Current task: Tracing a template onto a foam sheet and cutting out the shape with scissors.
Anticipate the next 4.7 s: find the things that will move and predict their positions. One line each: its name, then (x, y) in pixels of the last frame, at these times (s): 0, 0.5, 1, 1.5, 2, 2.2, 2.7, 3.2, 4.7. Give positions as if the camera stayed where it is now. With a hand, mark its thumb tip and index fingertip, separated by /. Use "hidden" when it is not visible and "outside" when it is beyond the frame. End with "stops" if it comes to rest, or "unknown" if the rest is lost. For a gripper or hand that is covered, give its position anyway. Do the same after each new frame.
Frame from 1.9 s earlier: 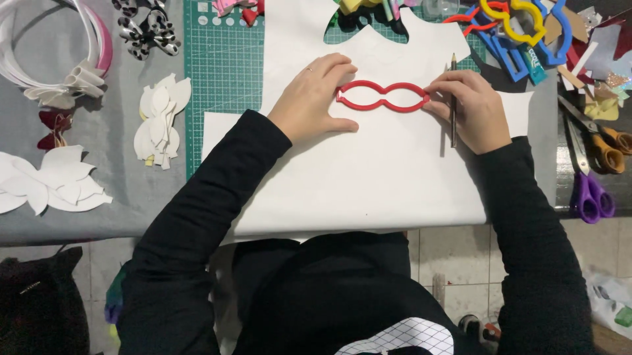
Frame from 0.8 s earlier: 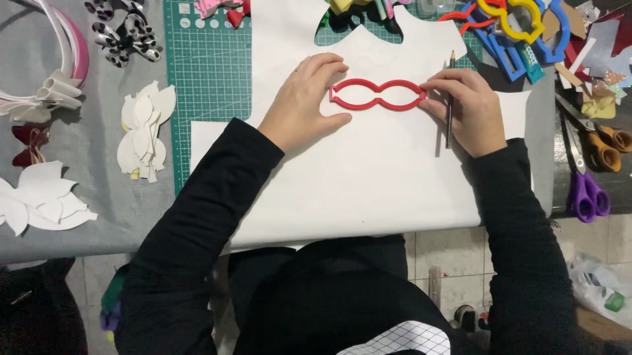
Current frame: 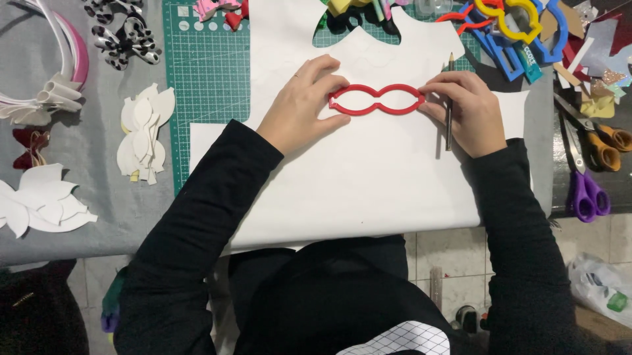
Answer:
dark pencil: (449, 103) (449, 103) (449, 103) (448, 103) (448, 103) (448, 103) (422, 64) (392, 89) (412, 54)
right hand: (418, 110)/(426, 91) (418, 110)/(426, 91) (418, 111)/(426, 92) (418, 111)/(425, 92) (418, 110)/(424, 93) (418, 110)/(423, 93) (390, 84)/(404, 69) (353, 90)/(372, 85) (383, 77)/(396, 71)

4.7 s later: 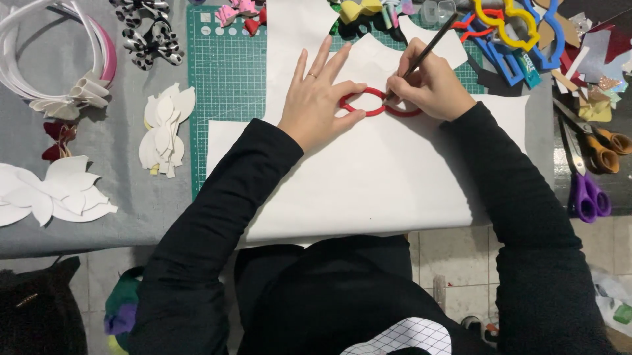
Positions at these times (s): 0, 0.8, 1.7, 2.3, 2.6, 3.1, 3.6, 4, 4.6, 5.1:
red bow-shaped plastic template: (385, 103) (385, 103) (387, 102) (390, 103) (389, 103) (390, 103) (389, 102) (390, 102) (386, 100) (370, 31)
dark pencil: (421, 57) (405, 88) (432, 95) (451, 80) (470, 81) (483, 80) (449, 87) (462, 78) (482, 71) (590, 111)
left hand: (363, 115)/(360, 96) (362, 115)/(358, 96) (366, 116)/(360, 95) (365, 116)/(362, 95) (365, 116)/(361, 96) (366, 115)/(361, 95) (367, 115)/(363, 92) (366, 114)/(361, 93) (364, 111)/(360, 91) (348, 61)/(328, 32)
right hand: (392, 80)/(405, 73) (370, 93)/(387, 86) (396, 94)/(413, 91) (414, 83)/(431, 81) (435, 81)/(452, 80) (444, 89)/(461, 88) (414, 90)/(429, 88) (423, 93)/(438, 88) (443, 84)/(458, 78) (547, 107)/(568, 101)

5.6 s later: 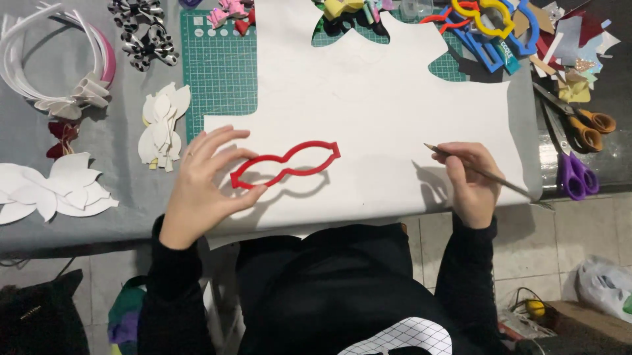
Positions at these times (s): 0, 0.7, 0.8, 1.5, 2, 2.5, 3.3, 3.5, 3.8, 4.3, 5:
red bow-shaped plastic template: (285, 165) (267, 185) (267, 188) (268, 187) (276, 189) (278, 184) (256, 125) stops
dark pencil: (488, 176) (526, 148) (529, 148) (515, 133) (511, 116) (494, 108) (326, 113) (326, 111) stops
large white foam sheet: (365, 129) (359, 128) (361, 130) (362, 129) (358, 128) (345, 135) stops
left hand: (262, 187)/(249, 160) (248, 210)/(234, 183) (247, 209)/(234, 184) (251, 208)/(235, 183) (262, 211)/(247, 184) (258, 209)/(243, 180) (234, 143)/(222, 114) (237, 148)/(218, 112) (239, 149)/(215, 112) (240, 149)/(220, 119) (241, 144)/(223, 120)
right hand: (449, 157)/(449, 146) (505, 145)/(531, 140) (510, 142)/(544, 134) (497, 129)/(527, 126) (504, 115)/(520, 103) (486, 103)/(507, 87) (299, 131)/(302, 112) stops

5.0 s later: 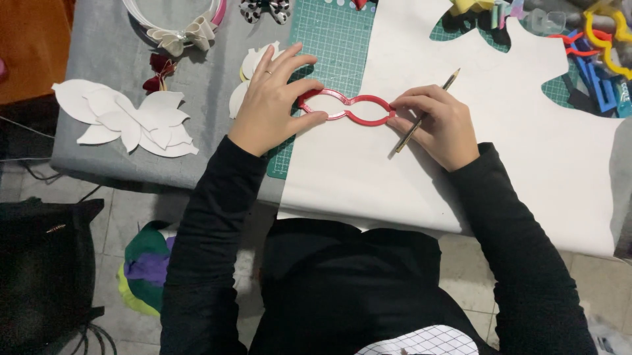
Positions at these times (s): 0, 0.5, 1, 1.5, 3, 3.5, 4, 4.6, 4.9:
dark pencil: (427, 110) (425, 111) (426, 108) (426, 106) (426, 104) (439, 98) (369, 70) (347, 89) (347, 91)
left hand: (326, 121)/(317, 92) (326, 121)/(319, 91) (326, 122)/(318, 93) (327, 120)/(317, 93) (326, 123)/(318, 92) (327, 119)/(321, 95) (325, 118)/(323, 93) (318, 115)/(316, 100) (316, 115)/(313, 105)
right hand: (390, 124)/(396, 108) (389, 124)/(395, 108) (390, 118)/(395, 100) (389, 115)/(394, 97) (389, 115)/(394, 97) (411, 90)/(404, 89) (340, 84)/(356, 76) (318, 97)/(333, 89) (318, 99)/(332, 92)

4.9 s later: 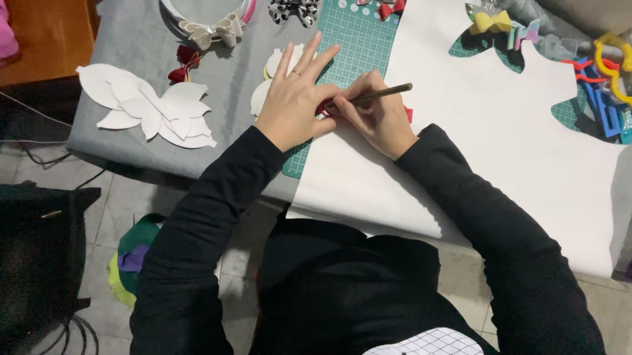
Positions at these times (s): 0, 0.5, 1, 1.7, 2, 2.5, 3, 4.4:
dark pencil: (367, 97) (391, 75) (413, 68) (376, 100) (374, 100) (407, 111) (440, 91) (420, 111)
left hand: (333, 118)/(331, 108) (344, 122)/(340, 100) (346, 125)/(342, 100) (345, 120)/(331, 106) (343, 119)/(336, 104) (344, 124)/(339, 102) (346, 125)/(342, 101) (375, 129)/(376, 108)
right hand: (338, 102)/(353, 96) (364, 95)/(375, 89) (383, 87)/(396, 81) (346, 107)/(361, 98) (348, 103)/(363, 97) (374, 108)/(393, 104) (404, 88)/(416, 79) (391, 122)/(398, 100)

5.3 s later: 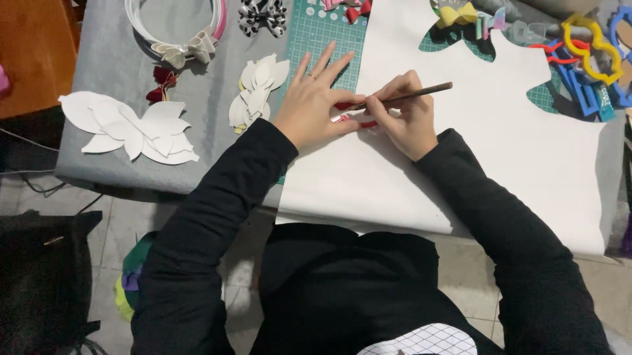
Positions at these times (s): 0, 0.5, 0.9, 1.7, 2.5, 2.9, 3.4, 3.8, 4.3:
red bow-shaped plastic template: (340, 111) (340, 112) (340, 112) (341, 111) (340, 111) (341, 108) (339, 106) (417, 123) (419, 120)
dark pencil: (400, 98) (395, 101) (418, 104) (402, 93) (414, 76) (426, 72) (413, 103) (491, 134) (490, 131)
left hand: (358, 125)/(362, 103) (357, 126)/(359, 105) (358, 128)/(359, 105) (357, 127)/(359, 103) (358, 128)/(359, 106) (357, 126)/(356, 102) (353, 141)/(363, 75) (352, 147)/(364, 71) (380, 142)/(389, 90)
right hand: (371, 99)/(387, 96) (365, 103)/(382, 99) (384, 103)/(402, 101) (372, 98)/(385, 96) (385, 95)/(399, 89) (397, 91)/(410, 85) (386, 118)/(392, 102) (459, 142)/(468, 127) (457, 139)/(468, 123)

